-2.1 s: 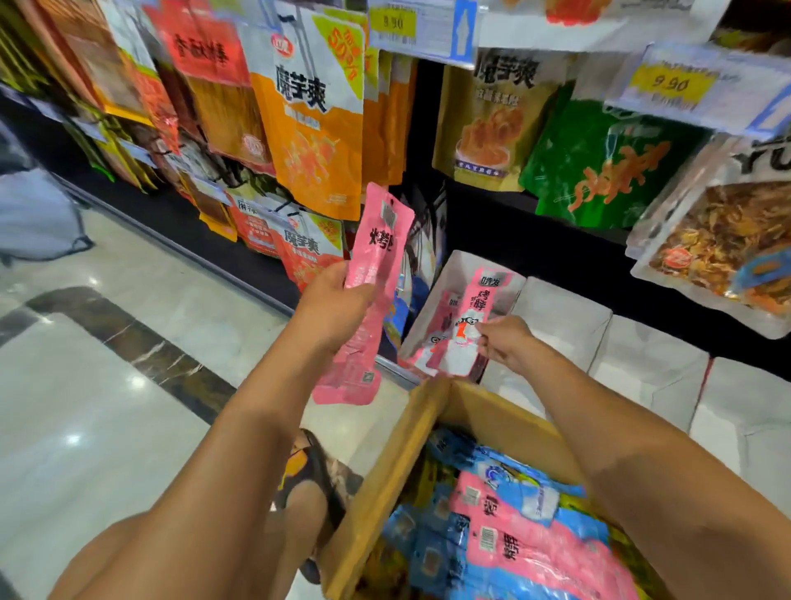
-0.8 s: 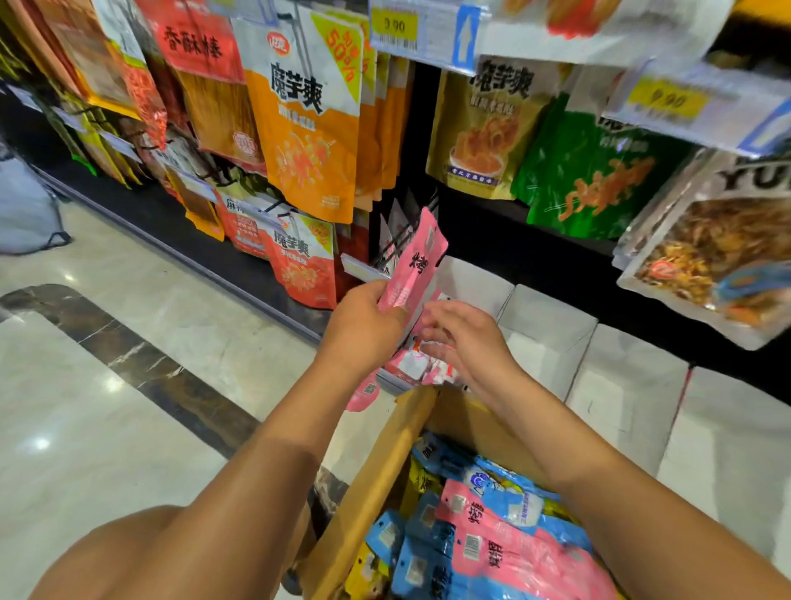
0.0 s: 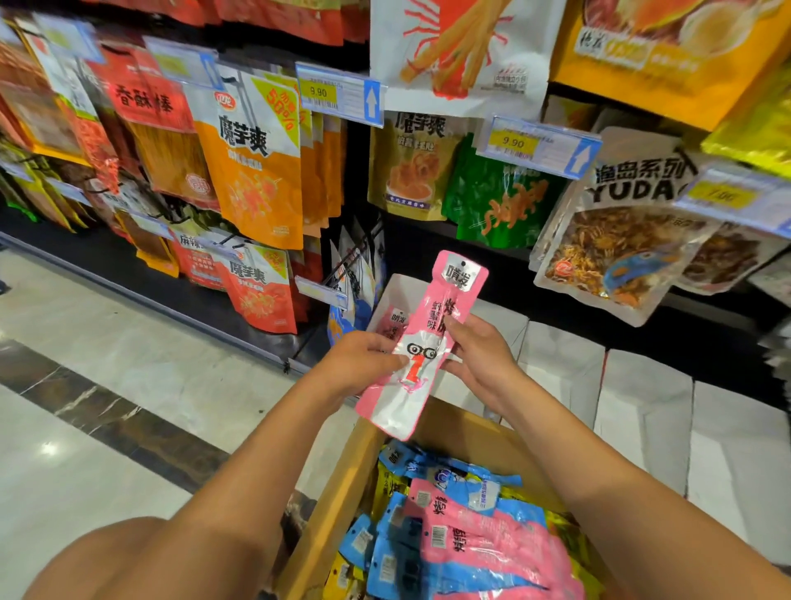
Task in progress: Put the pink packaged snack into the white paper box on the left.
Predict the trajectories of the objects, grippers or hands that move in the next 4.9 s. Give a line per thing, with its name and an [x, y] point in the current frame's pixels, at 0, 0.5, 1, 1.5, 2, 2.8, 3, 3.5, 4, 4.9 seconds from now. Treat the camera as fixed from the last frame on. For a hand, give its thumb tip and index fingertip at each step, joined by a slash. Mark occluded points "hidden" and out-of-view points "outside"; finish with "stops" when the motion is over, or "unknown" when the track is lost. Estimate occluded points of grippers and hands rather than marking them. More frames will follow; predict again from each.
pink snack packet: [423, 344] [411, 324] [414, 329] [415, 355] stops
pink snack packet: hidden hidden hidden hidden hidden outside outside outside outside [496, 544]
left hand: [407, 357]/[405, 358] [387, 339]/[396, 341] [395, 342]/[399, 342] [392, 364]/[393, 361] [412, 384]/[411, 354] [402, 368]/[403, 349] [406, 400]/[410, 376] [427, 596]/[430, 550] outside/[417, 597] outside/[429, 580]
right hand: [446, 320]/[431, 320] [501, 399]/[511, 386] [498, 408]/[505, 392] [497, 409]/[500, 400] [498, 409]/[500, 399] [501, 420]/[510, 413] [501, 441]/[511, 428] [510, 589]/[513, 550] outside/[493, 599] [507, 569]/[498, 564]

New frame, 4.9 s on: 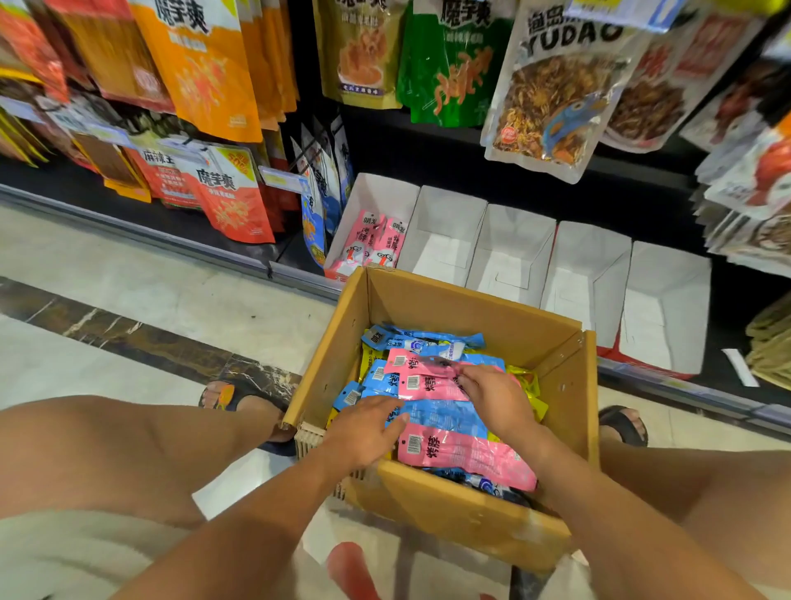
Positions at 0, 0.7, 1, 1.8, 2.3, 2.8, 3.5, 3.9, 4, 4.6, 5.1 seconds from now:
pink snack packet: [455, 370] [434, 370] [384, 352] [372, 365] [375, 353] [418, 258] [439, 256] [433, 253] [422, 252] [398, 249] [351, 202]
pink snack packet: [467, 455] [467, 455] [467, 455] [449, 447] [466, 400] [519, 261] [480, 233] [459, 228] [455, 233] [434, 231] [416, 219]
left hand: [407, 415]/[402, 399] [430, 381]/[433, 368] [389, 364]/[387, 352] [373, 381]/[368, 372] [383, 356]/[381, 348] [425, 252]/[429, 250] [448, 237]/[452, 235] [451, 237]/[454, 230] [441, 243]/[447, 233] [420, 236]/[417, 227] [356, 195]/[353, 184]
right hand: [461, 379]/[455, 379] [451, 338]/[440, 335] [452, 361]/[447, 358] [462, 449]/[456, 441] [469, 396]/[473, 400] [524, 247]/[517, 258] [471, 246]/[470, 225] [463, 251]/[455, 230] [464, 257]/[459, 235] [445, 253]/[441, 256] [431, 230]/[431, 233]

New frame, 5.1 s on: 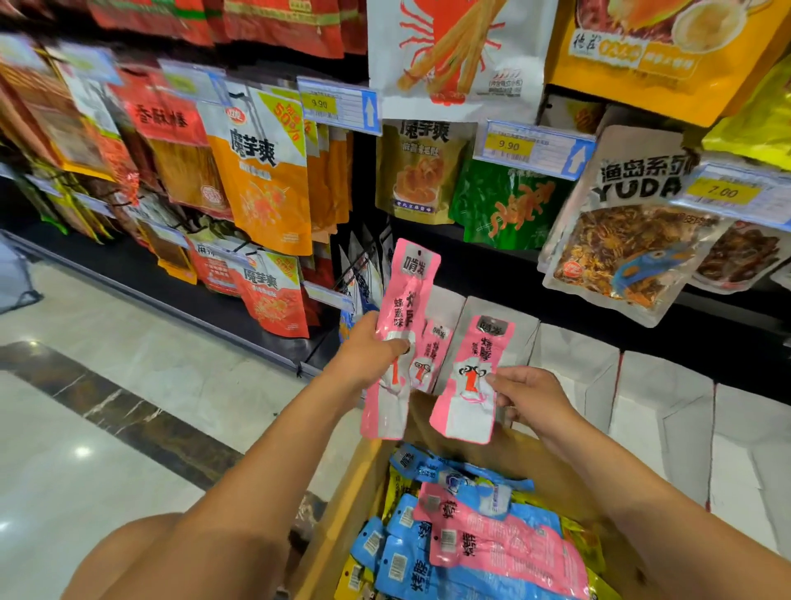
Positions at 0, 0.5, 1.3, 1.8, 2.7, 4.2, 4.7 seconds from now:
pink snack packet: [398, 338] [339, 304] [336, 307] [345, 309] [430, 310] [427, 356] [429, 355]
pink snack packet: [473, 377] [419, 345] [399, 356] [395, 335] stops
left hand: [405, 338]/[403, 323] [341, 293]/[340, 285] [333, 295]/[332, 286] [344, 300]/[343, 297] [430, 306]/[432, 307] [429, 377]/[425, 346] [430, 377]/[426, 343]
right hand: [485, 376]/[484, 377] [422, 344]/[426, 343] [393, 356]/[400, 355] [458, 372]/[456, 368] [498, 417]/[505, 411] stops

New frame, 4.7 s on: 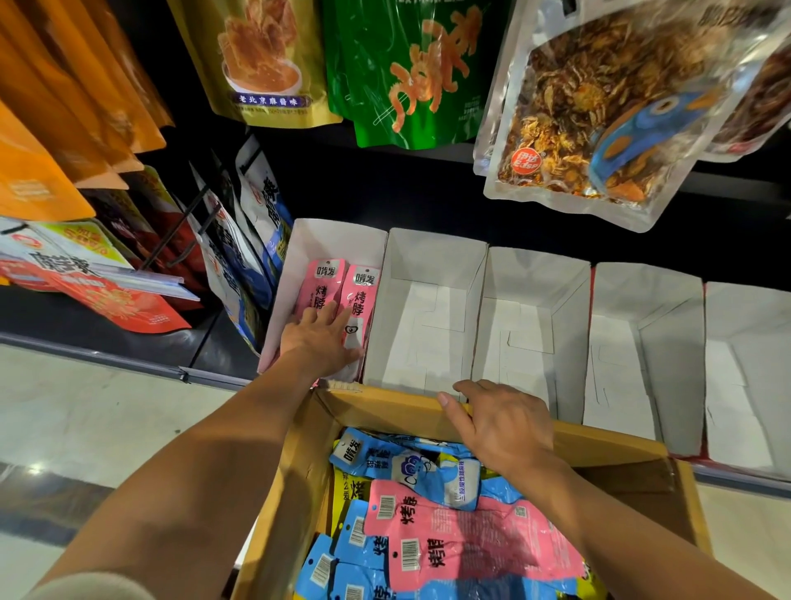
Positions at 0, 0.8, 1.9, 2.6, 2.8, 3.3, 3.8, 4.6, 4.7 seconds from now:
pink snack packet: [482, 552] [482, 552] [480, 551] [479, 577] [473, 586] [443, 581] [418, 586] [364, 551] [364, 549]
left hand: [360, 348]/[347, 303] [355, 348]/[345, 317] outside outside outside outside/[422, 589] outside [361, 582]/[365, 567] [359, 577]/[361, 563]
right hand: [447, 396]/[454, 381] [448, 405]/[461, 385] outside/[462, 560] [458, 595]/[456, 578] [459, 598]/[454, 597] [464, 587]/[443, 578] [440, 594]/[415, 592] [468, 556]/[451, 537] [468, 558]/[450, 536]

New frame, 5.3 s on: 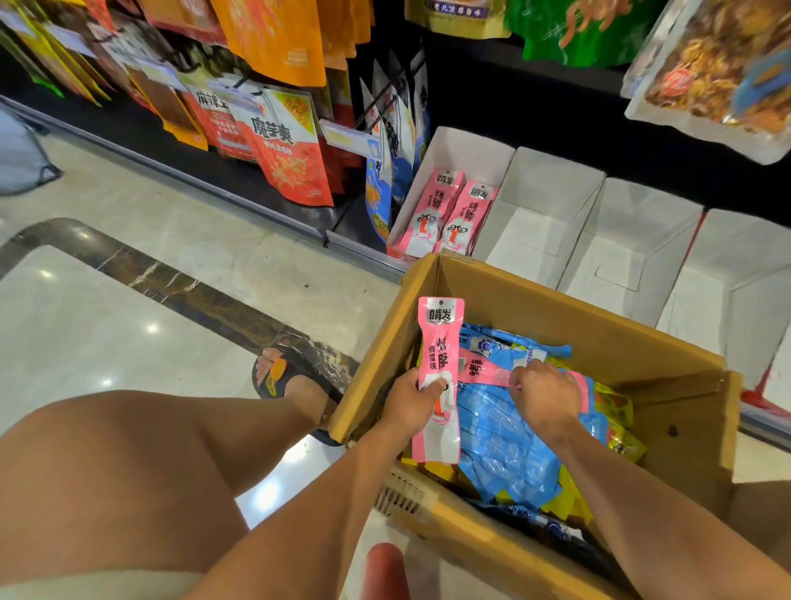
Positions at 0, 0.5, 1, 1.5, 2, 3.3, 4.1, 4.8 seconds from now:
pink snack packet: [438, 379] [447, 357] [469, 267] [491, 275] [475, 234] [353, 140] [344, 144] [372, 157]
pink snack packet: [513, 377] [533, 368] [598, 275] [532, 260] [513, 242] [438, 211] [433, 216] [433, 198]
left hand: [439, 379]/[442, 376] [453, 360]/[454, 356] [476, 269]/[486, 255] [537, 267]/[532, 249] [505, 230]/[503, 216] [347, 138]/[353, 133] [338, 139]/[347, 136] [375, 155]/[380, 151]
right hand: [524, 387]/[521, 390] [545, 360]/[544, 370] [639, 273]/[635, 282] [563, 275]/[561, 270] [531, 251]/[525, 251] [441, 215]/[443, 212] [427, 230]/[428, 226] [527, 251]/[527, 253]

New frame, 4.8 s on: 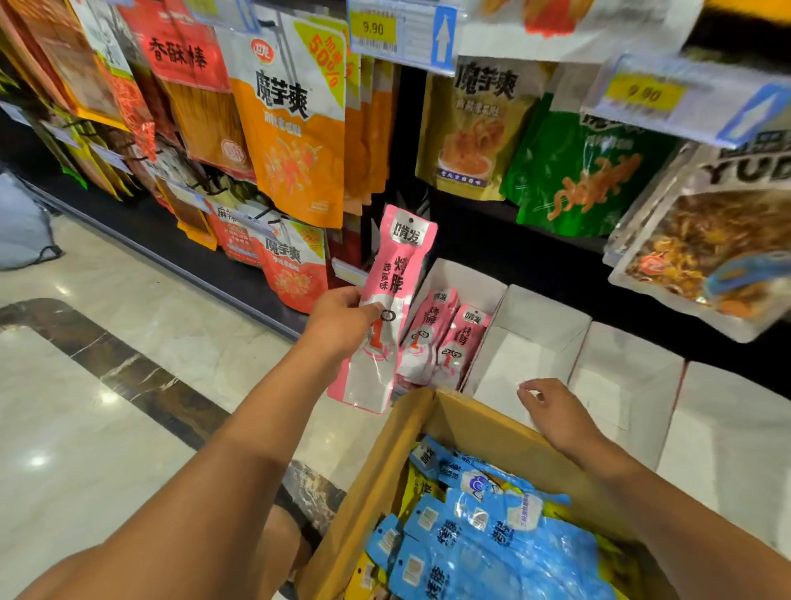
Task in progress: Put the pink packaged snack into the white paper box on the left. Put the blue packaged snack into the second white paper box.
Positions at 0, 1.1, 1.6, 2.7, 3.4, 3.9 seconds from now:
pink snack packet: [382, 309] [461, 332] [465, 344] stops
left hand: [384, 306]/[389, 303] [446, 326]/[454, 326] [464, 337]/[458, 320] [472, 361]/[465, 334] outside outside
right hand: [524, 395]/[523, 394] [556, 418]/[554, 440] [555, 417]/[553, 434] [551, 433]/[554, 442] outside outside/[517, 566]

